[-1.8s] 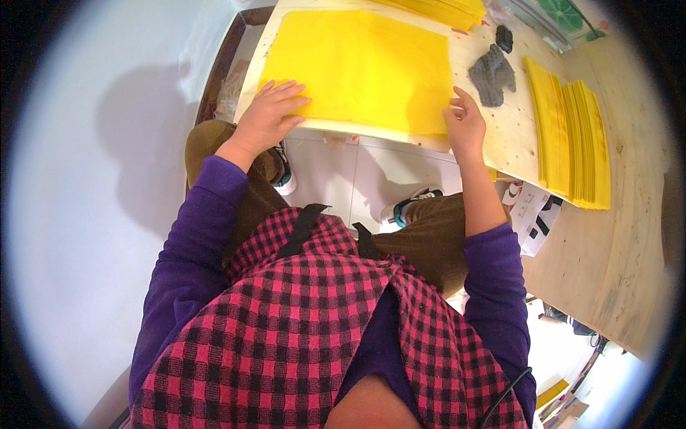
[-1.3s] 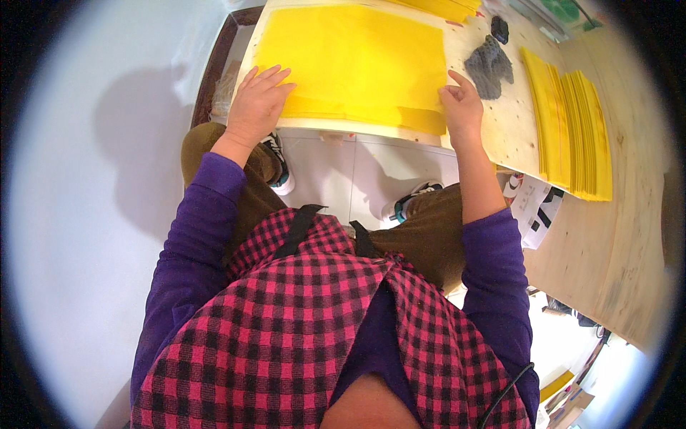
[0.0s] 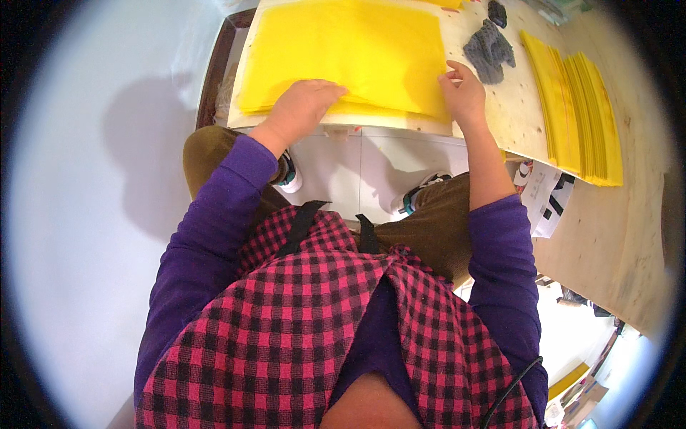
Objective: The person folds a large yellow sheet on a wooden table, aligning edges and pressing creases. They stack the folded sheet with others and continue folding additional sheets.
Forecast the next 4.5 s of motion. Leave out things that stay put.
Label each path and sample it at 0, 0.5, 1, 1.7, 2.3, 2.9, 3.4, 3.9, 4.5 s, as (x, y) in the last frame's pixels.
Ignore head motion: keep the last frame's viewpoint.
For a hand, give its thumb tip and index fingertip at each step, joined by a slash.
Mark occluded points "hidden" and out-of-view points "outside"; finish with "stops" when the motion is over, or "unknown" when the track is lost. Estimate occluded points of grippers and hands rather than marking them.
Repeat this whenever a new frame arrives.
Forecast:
stack of large yellow sheets: (347, 56) (348, 56) (350, 51) (351, 49) (355, 38) (354, 40) (349, 43) (345, 45) (345, 50)
left hand: (332, 100)/(343, 90) (335, 105)/(343, 93) (331, 83)/(334, 82) (338, 103)/(344, 88) (332, 78)/(341, 69) (296, 71)/(282, 74) (279, 71)/(266, 76) (260, 88)/(258, 89) (259, 98)/(260, 95)
right hand: (440, 78)/(448, 64) (433, 81)/(440, 62) (426, 88)/(436, 66) (409, 96)/(410, 90) (406, 86)/(407, 79) (406, 77)/(409, 79) (409, 75)/(411, 78) (430, 103)/(432, 101) (432, 112)/(434, 108)

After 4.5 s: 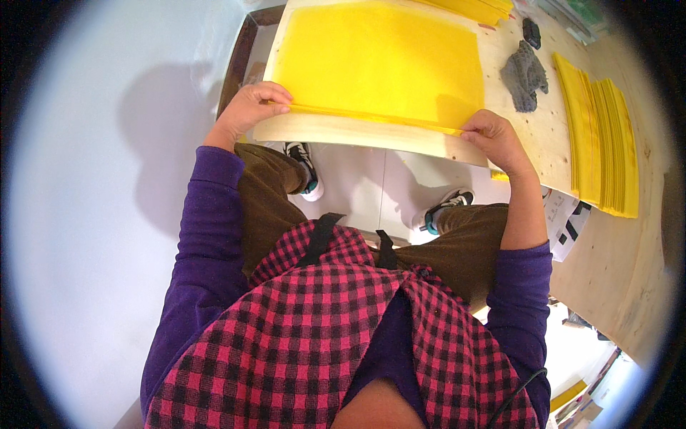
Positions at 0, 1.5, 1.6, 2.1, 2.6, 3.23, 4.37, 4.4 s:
stack of large yellow sheets: (382, 64) (380, 47) (378, 45) (377, 46) (374, 44) (371, 68) (380, 63) (380, 63)
left hand: (286, 108)/(287, 105) (285, 63)/(285, 55) (282, 58)/(278, 47) (281, 51)/(276, 50) (270, 63)/(269, 59) (251, 86)/(258, 80) (281, 90)/(278, 96) (281, 90)/(279, 95)
right hand: (465, 137)/(467, 133) (467, 71)/(471, 74) (466, 71)/(468, 73) (468, 72)/(470, 76) (469, 72)/(472, 77) (464, 123)/(466, 113) (437, 158)/(440, 154) (445, 154)/(449, 150)

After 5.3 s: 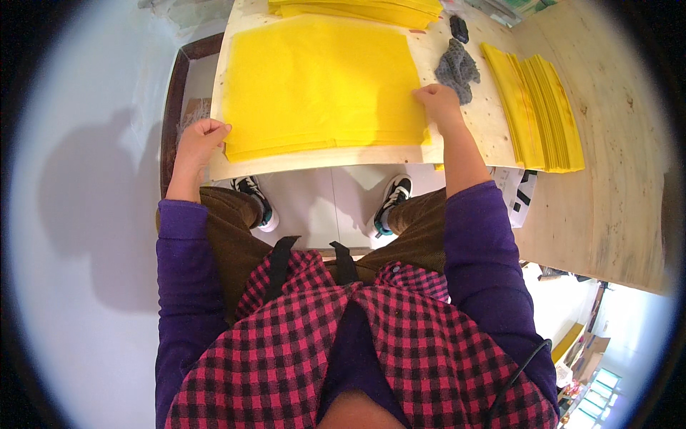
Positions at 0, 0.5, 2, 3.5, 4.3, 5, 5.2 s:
left hand: (227, 126)/(226, 133) (229, 128)/(227, 134) (215, 109)/(212, 115) (247, 86)/(246, 81) (250, 91)/(254, 82) (250, 104)/(254, 95) (250, 89)/(256, 79)
right hand: (414, 90)/(419, 96) (418, 92)/(424, 98) (450, 69)/(455, 73) (394, 79)/(395, 77) (390, 86)/(389, 77) (401, 101)/(400, 93) (400, 86)/(398, 80)

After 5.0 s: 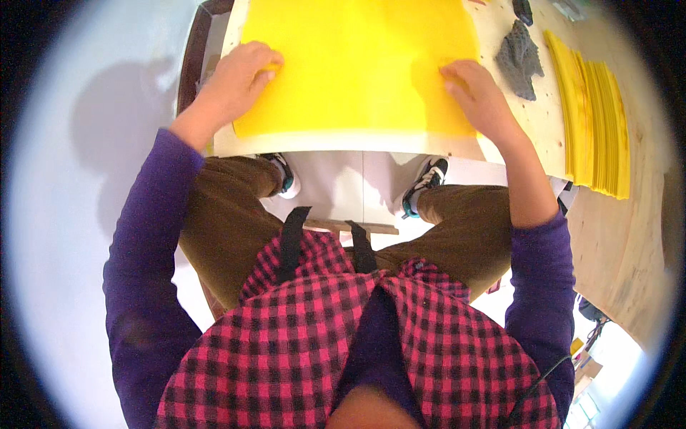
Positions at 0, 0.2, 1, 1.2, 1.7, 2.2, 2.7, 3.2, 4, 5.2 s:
left hand: (265, 66)/(272, 55) (265, 49)/(274, 37) (270, 76)/(274, 64) (274, 83)/(277, 71) (265, 116)/(271, 102) (258, 89)/(261, 70) (255, 88)/(258, 79) (255, 90)/(258, 83) (262, 125)/(261, 113) (274, 113)/(273, 108)
right hand: (452, 78)/(451, 67) (452, 60)/(451, 52) (456, 86)/(455, 74) (449, 88)/(448, 76) (457, 116)/(454, 101) (466, 93)/(465, 78) (467, 90)/(468, 84) (465, 97)/(466, 91) (473, 128)/(475, 115) (404, 130)/(399, 107)

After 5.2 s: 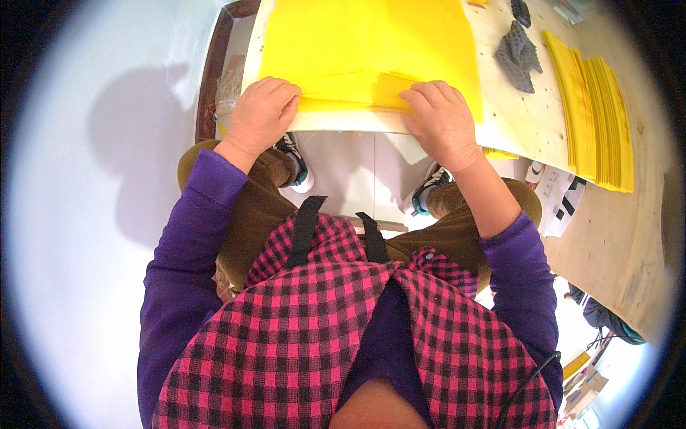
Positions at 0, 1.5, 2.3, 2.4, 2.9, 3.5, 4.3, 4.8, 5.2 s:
stack of large yellow sheets: (370, 48) (366, 61) (364, 66) (365, 67) (367, 64) (385, 55) (397, 53) stops
left hand: (294, 98)/(293, 93) (289, 63)/(288, 58) (270, 67)/(276, 61) (268, 66)/(274, 60) (269, 61)/(280, 49) (379, 88)/(396, 71) (408, 116)/(421, 82) (405, 124)/(418, 82) (407, 125)/(419, 82)
right hand: (411, 117)/(406, 94) (455, 74)/(454, 70) (453, 84)/(453, 75) (448, 92)/(447, 83) (481, 87)/(478, 81) (510, 109)/(502, 105) (501, 137)/(493, 135) (485, 144)/(482, 150) (473, 141)/(480, 129)

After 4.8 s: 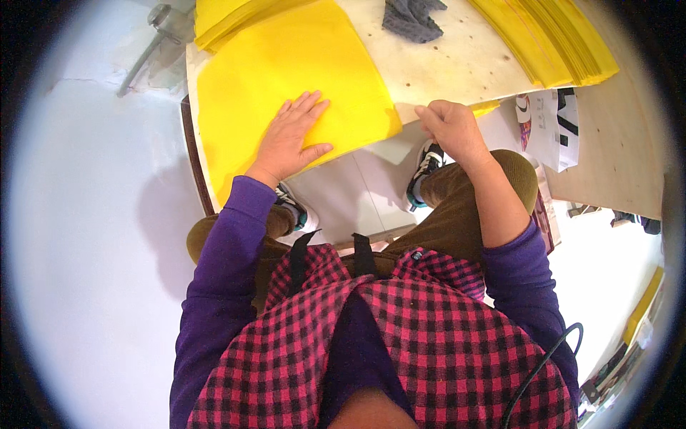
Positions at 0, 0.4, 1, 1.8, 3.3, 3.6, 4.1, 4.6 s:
right hand: (420, 118)/(425, 125) (404, 123)/(404, 107) (391, 94)/(391, 80) (372, 87)/(374, 72) (347, 71)/(340, 49) (332, 65)/(328, 46) (383, 49)/(375, 52) (418, 32)/(421, 25)

